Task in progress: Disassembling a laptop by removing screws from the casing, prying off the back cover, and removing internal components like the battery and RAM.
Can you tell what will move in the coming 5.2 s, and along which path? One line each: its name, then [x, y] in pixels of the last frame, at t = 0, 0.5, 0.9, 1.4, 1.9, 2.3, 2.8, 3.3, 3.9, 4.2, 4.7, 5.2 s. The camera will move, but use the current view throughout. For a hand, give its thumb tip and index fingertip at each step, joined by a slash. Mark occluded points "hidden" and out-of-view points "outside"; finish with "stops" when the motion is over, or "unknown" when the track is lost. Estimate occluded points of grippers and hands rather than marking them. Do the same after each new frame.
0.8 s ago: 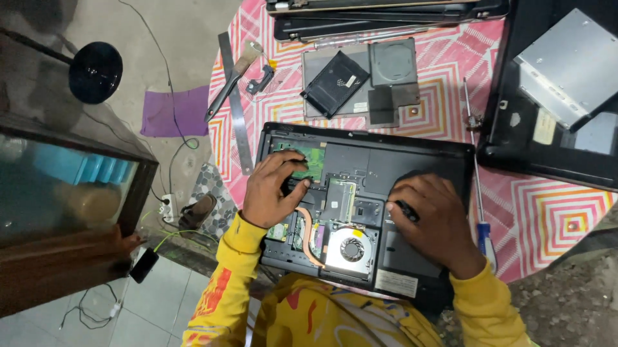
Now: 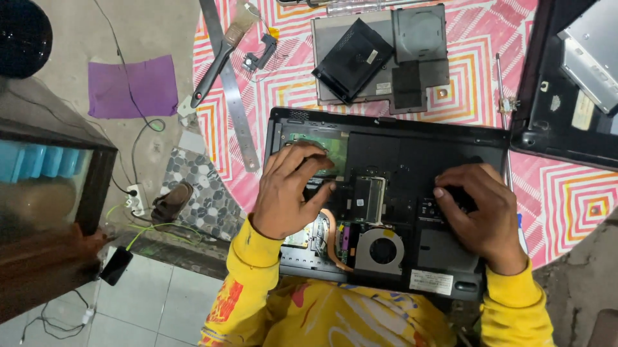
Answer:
long black laptop battery: [445, 159] [445, 159] [445, 159] [445, 159] [445, 159] [450, 162] [448, 162] [452, 157] [564, 95] [561, 155] [501, 152] [436, 44]
left hand: [331, 182]/[330, 167] [379, 185]/[385, 158] [368, 180]/[386, 164] [386, 178]/[393, 170] [380, 182]/[391, 168] [383, 182]/[398, 163] [379, 180]/[392, 165] [377, 185]/[389, 162] [390, 188]/[404, 159] [431, 238]/[479, 154] [416, 141]/[451, 124] [385, 61]/[410, 34]
right hand: [439, 187]/[440, 187] [443, 184]/[444, 185] [441, 185]/[442, 185] [440, 185]/[441, 184] [406, 190]/[400, 175] [403, 194]/[387, 177] [407, 187]/[397, 179] [406, 186]/[402, 174] outside outside [563, 236]/[594, 191] [440, 270]/[441, 259]

